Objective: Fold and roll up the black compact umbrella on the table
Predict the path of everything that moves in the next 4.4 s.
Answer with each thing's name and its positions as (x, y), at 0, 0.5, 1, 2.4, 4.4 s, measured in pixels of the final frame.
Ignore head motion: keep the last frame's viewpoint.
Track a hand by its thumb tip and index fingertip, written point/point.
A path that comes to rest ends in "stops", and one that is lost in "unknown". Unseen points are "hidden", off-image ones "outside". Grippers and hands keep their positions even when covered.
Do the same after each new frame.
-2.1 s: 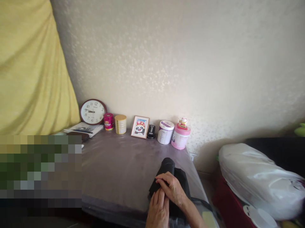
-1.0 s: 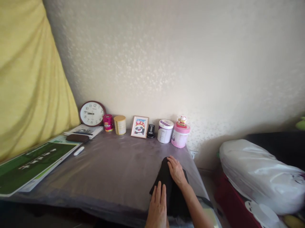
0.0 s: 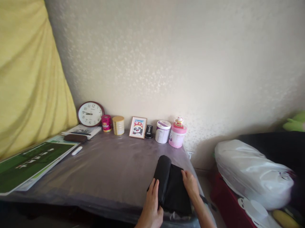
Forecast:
black compact umbrella: (168, 185) (167, 185) (164, 184) (165, 184) (165, 179)
left hand: (155, 209)/(157, 181) (157, 215)/(160, 183) (157, 216)/(159, 185) (149, 211)/(158, 181) (152, 203)/(150, 178)
right hand: (182, 171)/(181, 176) (174, 160)/(173, 165) (165, 159)/(165, 160) (165, 160)/(161, 158) (179, 180)/(178, 183)

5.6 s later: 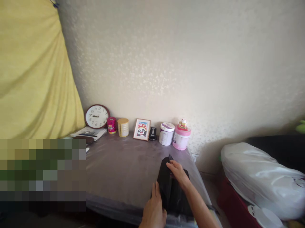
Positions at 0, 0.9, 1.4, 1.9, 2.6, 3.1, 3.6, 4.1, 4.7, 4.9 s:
left hand: (159, 212)/(156, 183) (161, 213)/(163, 184) (154, 209)/(160, 184) (157, 217)/(159, 183) (157, 218)/(159, 184) (157, 215)/(159, 186) (155, 215)/(155, 189) (161, 212)/(164, 188) (160, 213)/(159, 186) (159, 213)/(159, 186)
right hand: (167, 163)/(165, 164) (159, 173)/(155, 174) (160, 163)/(158, 168) (184, 167)/(184, 166) (185, 181)/(184, 179) (163, 165)/(163, 162) (159, 168)/(158, 166) (158, 175)/(154, 177) (163, 159)/(160, 162) (172, 158)/(169, 158)

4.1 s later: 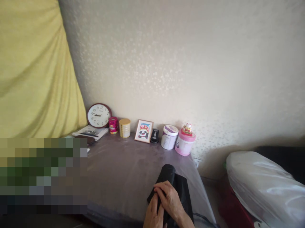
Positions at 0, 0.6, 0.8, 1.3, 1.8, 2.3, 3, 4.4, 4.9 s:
left hand: (159, 225)/(164, 199) (159, 226)/(159, 195) (157, 227)/(159, 196) (160, 226)/(159, 194) outside/(158, 194) outside/(156, 194) outside/(158, 192) (154, 224)/(156, 195) (155, 222)/(156, 195)
right hand: (158, 187)/(154, 187) (164, 166)/(161, 169) (174, 165)/(171, 165) (187, 192)/(185, 192) (174, 184)/(174, 177) (163, 182)/(163, 174) (160, 181)/(157, 188) (176, 184)/(173, 175) (191, 189)/(187, 186)

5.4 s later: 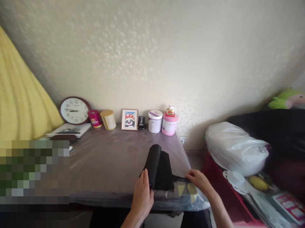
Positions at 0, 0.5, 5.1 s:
right hand: (188, 175)/(187, 178) (164, 164)/(160, 159) unknown

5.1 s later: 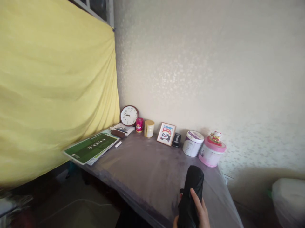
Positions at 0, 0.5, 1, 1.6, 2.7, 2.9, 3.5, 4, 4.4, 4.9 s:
black compact umbrella: hidden (189, 199) (190, 200) (190, 209) (184, 199) (184, 199) (185, 200) (184, 202) stops

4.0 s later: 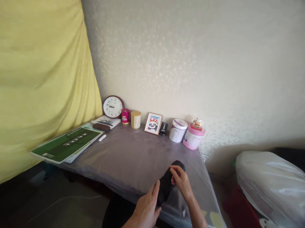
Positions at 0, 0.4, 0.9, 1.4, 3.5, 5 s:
black compact umbrella: (168, 182) (167, 182) (169, 183) (164, 178) (178, 174) (190, 192)
left hand: (156, 209)/(159, 181) (152, 211)/(158, 182) (150, 209)/(160, 183) (145, 190)/(150, 173) (169, 197)/(168, 189) (168, 217)/(172, 187)
right hand: (171, 168)/(169, 168) (168, 175)/(164, 170) (185, 183)/(181, 182) (193, 185)/(189, 184) (192, 184)/(193, 191) (193, 170)/(186, 167)

